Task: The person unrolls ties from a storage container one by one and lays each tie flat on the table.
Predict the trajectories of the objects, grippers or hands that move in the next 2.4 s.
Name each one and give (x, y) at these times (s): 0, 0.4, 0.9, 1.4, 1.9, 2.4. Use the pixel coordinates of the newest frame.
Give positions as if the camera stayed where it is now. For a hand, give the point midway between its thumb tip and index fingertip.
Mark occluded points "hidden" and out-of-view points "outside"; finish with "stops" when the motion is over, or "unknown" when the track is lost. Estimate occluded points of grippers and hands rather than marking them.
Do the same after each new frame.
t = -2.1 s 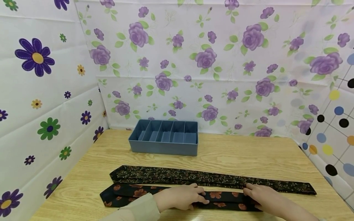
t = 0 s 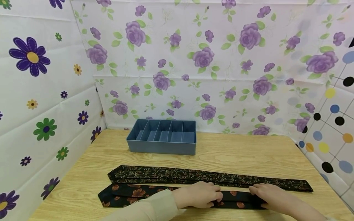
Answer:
left hand: (213, 202) (222, 201) (233, 204) stops
right hand: (251, 199) (253, 200) (257, 201) (258, 202) (260, 202) (267, 204)

